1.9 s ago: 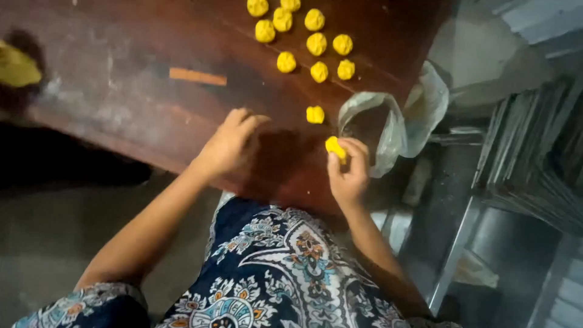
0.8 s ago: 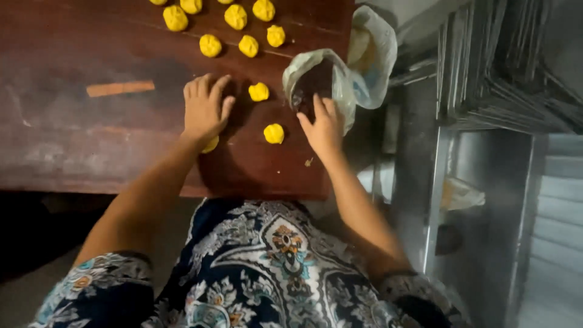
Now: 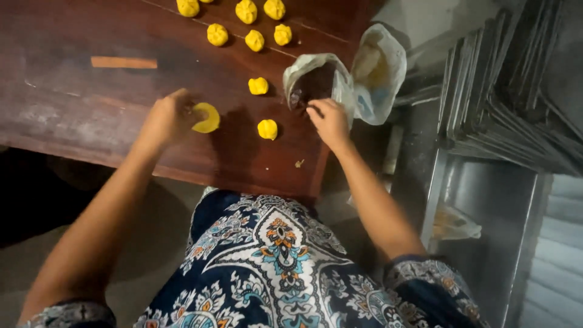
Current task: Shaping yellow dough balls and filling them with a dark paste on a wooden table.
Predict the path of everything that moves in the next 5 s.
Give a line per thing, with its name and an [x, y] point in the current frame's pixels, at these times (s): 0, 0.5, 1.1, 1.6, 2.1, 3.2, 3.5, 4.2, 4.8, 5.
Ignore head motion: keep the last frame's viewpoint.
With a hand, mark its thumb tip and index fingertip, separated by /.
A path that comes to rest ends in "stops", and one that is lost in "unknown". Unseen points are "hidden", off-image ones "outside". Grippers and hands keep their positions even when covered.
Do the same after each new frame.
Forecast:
yellow dough ball: [205, 118] [298, 128] [271, 138] [194, 144] [182, 133] [162, 48] stops
yellow dough ball: [267, 129] [267, 129] [267, 129] [267, 129] [267, 129] [267, 129] [246, 128] [210, 137] [233, 129] [235, 121]
left hand: [205, 113]/[199, 98] [289, 120]/[296, 110] [274, 149]/[277, 116] [212, 145]/[213, 129] [210, 144]/[212, 135] [259, 125]/[264, 106] [241, 146]/[248, 134] [219, 92]/[226, 78] [230, 126]/[221, 115] [237, 125]/[231, 118]
right hand: [310, 110]/[312, 103] [302, 131]/[311, 115] [285, 141]/[286, 125] [226, 148]/[223, 130] [222, 142]/[221, 135] [295, 152]/[296, 144] [308, 149]/[307, 142] [302, 147]/[303, 139] [306, 108]/[309, 98] [302, 108]/[306, 97]

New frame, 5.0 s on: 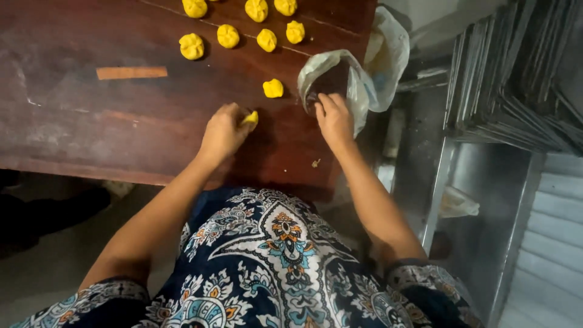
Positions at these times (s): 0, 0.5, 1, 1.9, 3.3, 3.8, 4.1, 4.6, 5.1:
yellow dough ball: [250, 119] [285, 115] [281, 129] [267, 137] hidden outside stops
left hand: [253, 124]/[247, 117] [278, 119]/[279, 100] [277, 127]/[278, 115] [261, 140]/[265, 130] [249, 147]/[247, 138] outside unknown
right hand: [317, 106]/[322, 94] [303, 123]/[301, 106] [285, 149]/[284, 122] [270, 146]/[270, 136] [271, 139]/[270, 126] [276, 130]/[273, 122] [279, 131]/[278, 124] [272, 130]/[269, 123] [297, 143]/[294, 136]

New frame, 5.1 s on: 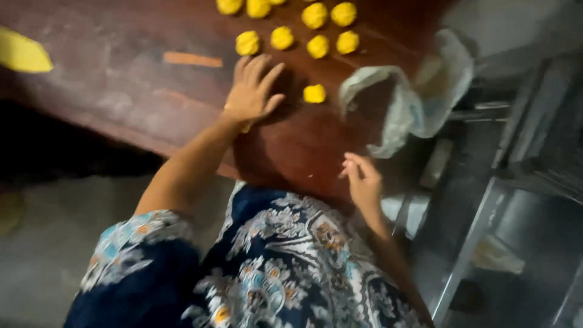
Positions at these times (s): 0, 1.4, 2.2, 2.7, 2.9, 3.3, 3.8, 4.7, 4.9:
yellow dough ball: [244, 128] [279, 113] [320, 141] [324, 142] [319, 140] [309, 140] [306, 139] [382, 34] [382, 34]
left hand: [280, 99]/[280, 73] [276, 107]/[276, 100] [329, 141]/[331, 128] [327, 153]/[333, 129] [313, 143]/[317, 132] [305, 143]/[315, 118] [303, 146]/[308, 129] outside unknown
right hand: [351, 164]/[348, 156] [380, 104]/[378, 99] [338, 146]/[339, 132] [336, 147]/[339, 134] [318, 149]/[323, 129] [316, 148]/[318, 131] [314, 144]/[319, 132] [378, 31]/[396, 11] [401, 85]/[412, 73]

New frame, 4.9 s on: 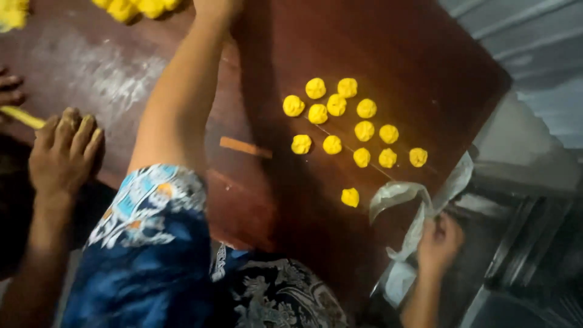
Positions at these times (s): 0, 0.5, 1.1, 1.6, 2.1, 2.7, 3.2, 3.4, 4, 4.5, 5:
yellow dough ball: hidden hidden [257, 230] [285, 271] [309, 273] [334, 275] [333, 278] [337, 278] [345, 239] [351, 257] [345, 273]
yellow dough ball: hidden hidden [269, 222] [302, 235] stops
yellow dough ball: hidden [243, 7] [290, 249] [322, 262] [310, 246] stops
yellow dough ball: hidden hidden [289, 272] [322, 283] [312, 269] stops
right hand: [429, 221]/[441, 213] [407, 246]/[414, 237] [305, 239]/[306, 223] [313, 238]/[317, 221] [444, 295]/[447, 285] [382, 234]/[393, 222] [383, 237]/[389, 222] [387, 238]/[386, 223] [383, 240]/[381, 227] [354, 258]/[358, 243] [344, 265]/[348, 258]

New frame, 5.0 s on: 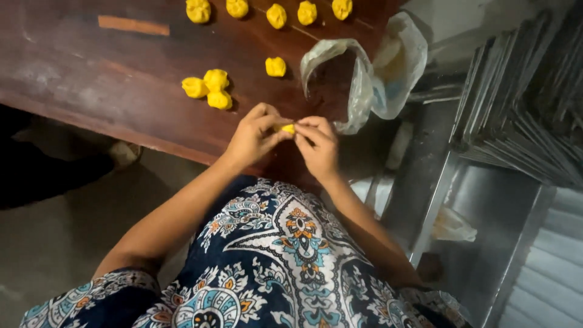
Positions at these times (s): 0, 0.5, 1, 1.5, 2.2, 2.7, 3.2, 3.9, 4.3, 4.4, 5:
yellow dough ball: [289, 129] [275, 124] [287, 133] [275, 137] outside stops
yellow dough ball: [194, 87] [194, 87] [194, 87] [180, 90] [119, 75] [217, 110] [292, 137] [302, 131] [293, 136] [290, 138] [320, 118]
yellow dough ball: [216, 79] [216, 79] [216, 79] [216, 79] [217, 76] [238, 81] stops
yellow dough ball: [220, 99] [220, 99] [220, 99] [220, 99] [217, 94] [241, 100] stops
left hand: [289, 135]/[290, 119] [273, 140]/[270, 110] [285, 135]/[285, 127] [210, 116]/[207, 97] [156, 100]/[151, 80] [288, 140]/[290, 112] [295, 95]/[293, 69] [287, 127]/[292, 111] [281, 129]/[283, 120] [281, 129]/[280, 122] [308, 116]/[310, 104]
right hand: [296, 133]/[296, 122] [282, 132]/[285, 114] [293, 137]/[293, 128] [277, 137]/[290, 117] [234, 107]/[225, 87] [368, 130]/[368, 122] [349, 119]/[350, 111] [340, 106]/[343, 96] [347, 101]/[348, 94] [354, 96]/[352, 88] [316, 119]/[319, 103]

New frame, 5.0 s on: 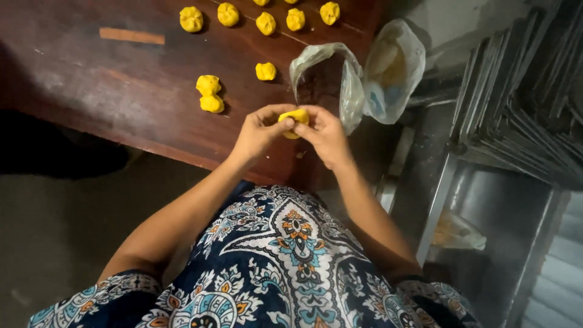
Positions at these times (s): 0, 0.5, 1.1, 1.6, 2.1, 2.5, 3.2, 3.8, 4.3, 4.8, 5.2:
yellow dough ball: [293, 122] [289, 121] [278, 126] [276, 133] [270, 140] [310, 23] hidden hidden hidden hidden hidden
yellow dough ball: [208, 85] [208, 85] [208, 85] [208, 85] [208, 85] [208, 85] [191, 54] [226, 99] [248, 127] [246, 123] [237, 128]
yellow dough ball: [211, 104] [211, 104] [211, 104] [211, 104] [211, 104] [211, 104] [267, 115] [282, 132] stops
left hand: [289, 122]/[292, 110] [288, 118]/[289, 108] [272, 128]/[274, 119] [271, 141]/[273, 128] [259, 140]/[258, 125] [207, 101]/[199, 84] [195, 67]/[190, 48] [260, 113]/[254, 81] [258, 89]/[252, 60] [241, 114]/[240, 97] [241, 125]/[231, 118]
right hand: [297, 124]/[300, 108] [299, 120]/[296, 108] [280, 138]/[283, 116] [280, 138]/[281, 131] [271, 151]/[275, 127] [307, 38]/[320, 24] [271, 128]/[271, 112] [309, 154]/[313, 137] [317, 106]/[329, 87] [318, 96]/[325, 89] [351, 106]/[337, 102]

